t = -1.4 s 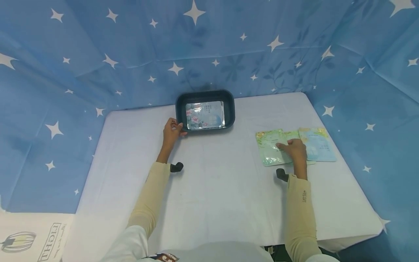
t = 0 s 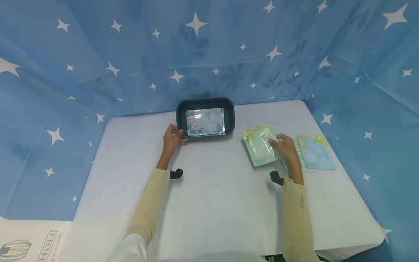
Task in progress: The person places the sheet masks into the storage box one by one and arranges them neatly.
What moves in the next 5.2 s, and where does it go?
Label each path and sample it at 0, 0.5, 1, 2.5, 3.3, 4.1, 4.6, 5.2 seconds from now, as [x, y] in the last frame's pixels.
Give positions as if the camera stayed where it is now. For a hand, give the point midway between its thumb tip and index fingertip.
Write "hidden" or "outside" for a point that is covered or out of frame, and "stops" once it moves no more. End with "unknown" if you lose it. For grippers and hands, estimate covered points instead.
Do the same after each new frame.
green sheet mask packet: [261, 146] [246, 138] [227, 127] [212, 121] [204, 124] stops
right hand: [275, 140] [259, 133] [239, 121] [216, 110] [210, 113] [219, 110] [218, 111] [222, 118]

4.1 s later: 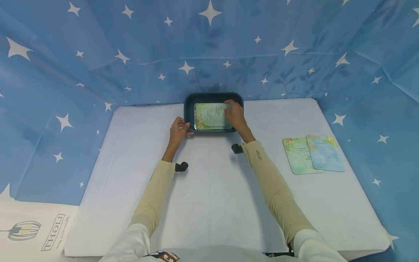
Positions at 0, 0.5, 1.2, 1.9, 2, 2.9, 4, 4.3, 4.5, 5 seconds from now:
right hand: [228, 105] [227, 106] [231, 113] [248, 115] [251, 115] [301, 131] [329, 150] [331, 151] [333, 152] [340, 153]

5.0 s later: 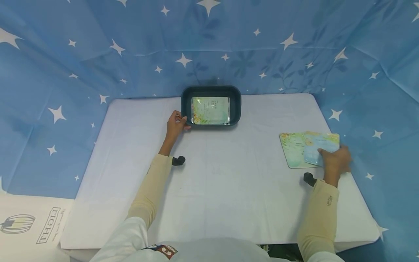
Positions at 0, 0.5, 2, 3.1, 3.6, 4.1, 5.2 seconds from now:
light blue sheet mask packet: [321, 148] [322, 145] [287, 130] [251, 117] [244, 112] [231, 111] [211, 111]
right hand: [336, 148] [339, 146] [299, 127] [265, 115] [257, 108] [242, 103] [227, 98]

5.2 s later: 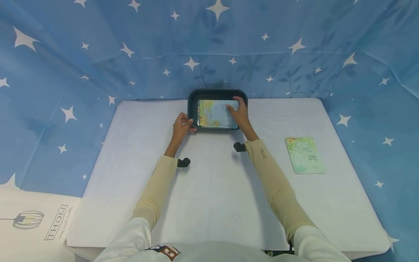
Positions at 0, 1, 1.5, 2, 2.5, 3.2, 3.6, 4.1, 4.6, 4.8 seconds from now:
right hand: [233, 100] [233, 106] [235, 108] [243, 108] [264, 113] [313, 132] [326, 146] [319, 149] stops

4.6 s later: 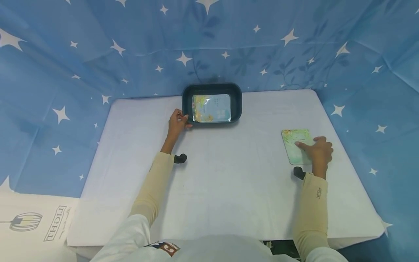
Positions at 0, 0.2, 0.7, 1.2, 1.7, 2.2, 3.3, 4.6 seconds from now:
green sheet mask packet: [300, 147] [299, 147] [299, 147] [300, 147] [294, 145] [280, 141] [244, 112] [211, 109]
right hand: [312, 141] [312, 141] [312, 142] [313, 143] [309, 141] [293, 134] [252, 101] [213, 99]

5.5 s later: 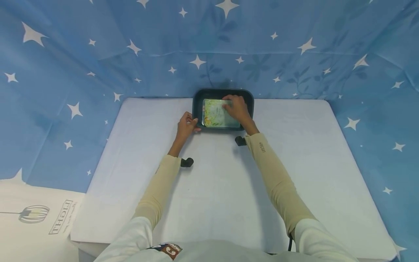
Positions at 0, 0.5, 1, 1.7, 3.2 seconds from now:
right hand: [226, 102] [226, 102] [230, 104] [249, 109] [255, 113]

